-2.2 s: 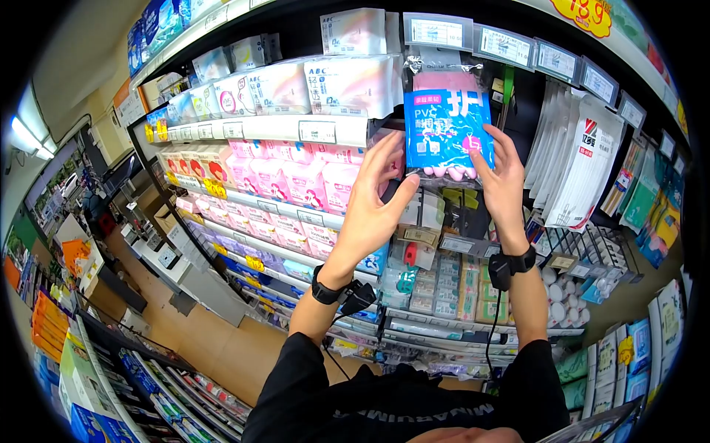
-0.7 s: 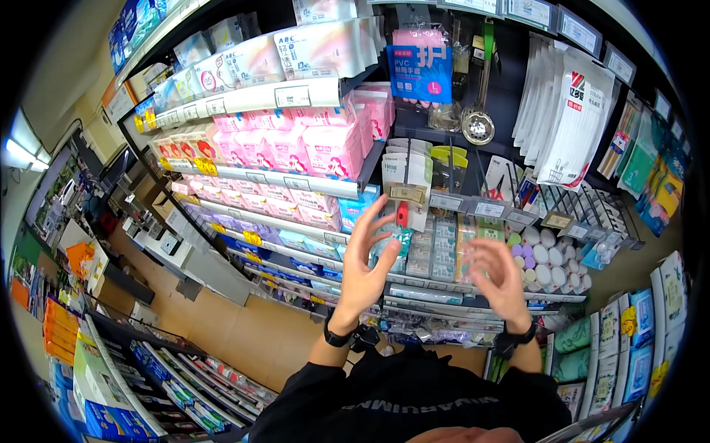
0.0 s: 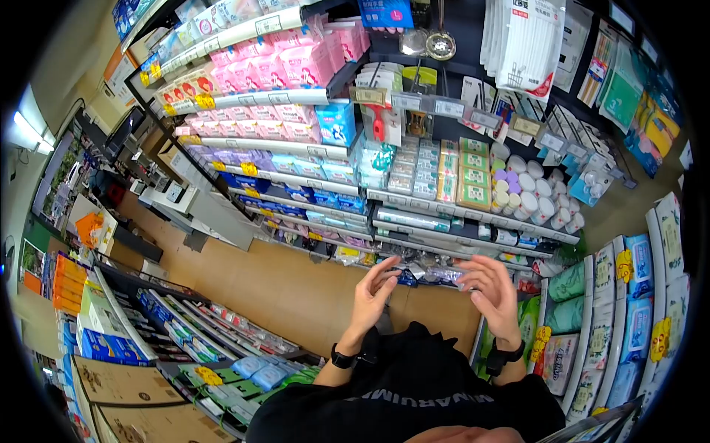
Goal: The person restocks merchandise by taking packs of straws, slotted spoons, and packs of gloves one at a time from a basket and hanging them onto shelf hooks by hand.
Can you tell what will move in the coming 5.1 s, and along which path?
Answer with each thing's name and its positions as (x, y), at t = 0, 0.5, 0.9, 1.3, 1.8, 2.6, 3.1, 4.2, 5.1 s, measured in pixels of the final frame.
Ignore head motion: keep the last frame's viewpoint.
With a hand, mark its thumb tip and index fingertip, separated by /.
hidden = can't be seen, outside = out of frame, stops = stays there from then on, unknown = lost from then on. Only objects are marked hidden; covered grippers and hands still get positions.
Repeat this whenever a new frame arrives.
left hand: (395, 280)/(393, 258) outside/(297, 335) outside unknown

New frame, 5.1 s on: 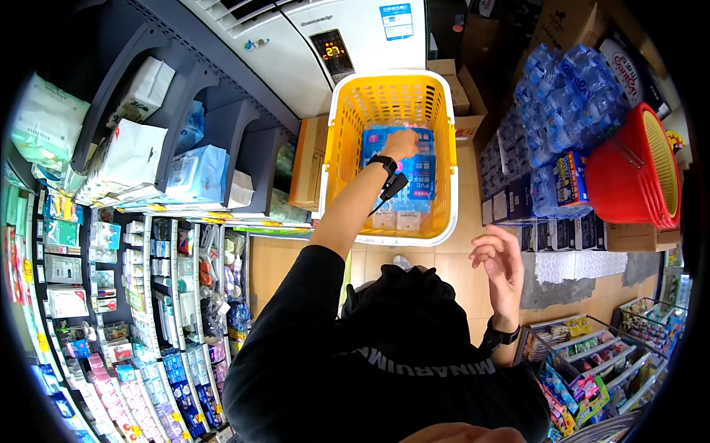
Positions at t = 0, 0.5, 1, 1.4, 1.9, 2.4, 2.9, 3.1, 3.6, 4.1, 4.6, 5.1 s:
pack of turquoise PVC gloves with blue label: (404, 171) (396, 173) (359, 161) (317, 187) (251, 270) (211, 344) (188, 369) (186, 374) (185, 375) (193, 371) stops
left hand: (419, 151)/(416, 141) (408, 157)/(404, 151) (343, 149)/(342, 145) (280, 238)/(277, 230) (233, 340)/(230, 315) (220, 376)/(214, 371) (200, 393)/(196, 390) (196, 398)/(194, 395) (196, 396)/(192, 392) (194, 388)/(192, 376) (197, 384)/(199, 369) (196, 390)/(195, 385)
right hand: (487, 260)/(490, 227) (447, 251)/(443, 219) (378, 221)/(365, 213) (355, 204)/(348, 186) (279, 273)/(268, 249) (214, 341)/(205, 332) (187, 365)/(174, 350) (186, 371)/(173, 356) (183, 375)/(171, 359) (194, 373)/(184, 361) (199, 384)/(190, 376) (194, 368)/(186, 359)

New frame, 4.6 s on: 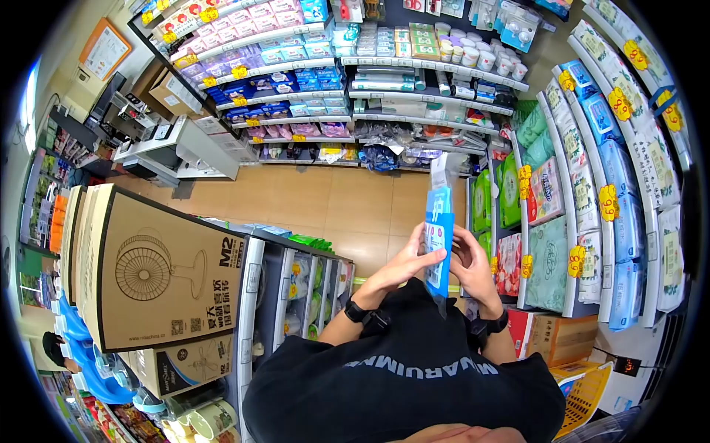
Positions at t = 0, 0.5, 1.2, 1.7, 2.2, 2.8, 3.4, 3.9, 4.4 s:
pack of turquoise PVC gloves with blue label: (439, 233) (434, 221) (441, 216) (443, 216) (442, 219) (439, 219) (440, 221) (439, 231) (437, 236)
left hand: (441, 251)/(432, 221) (414, 231)/(403, 209) (410, 227)/(406, 209) (403, 223)/(406, 207) (402, 225)/(406, 209) (400, 224)/(405, 210) (410, 228)/(413, 210) (432, 239)/(424, 217) (442, 249)/(411, 216)
right hand: (442, 256)/(445, 229) (464, 245)/(470, 223) (473, 247)/(483, 222) (473, 247)/(486, 221) (471, 250)/(482, 226) (467, 250)/(480, 226) (461, 249)/(475, 225) (441, 254)/(447, 228) (448, 256)/(447, 234)

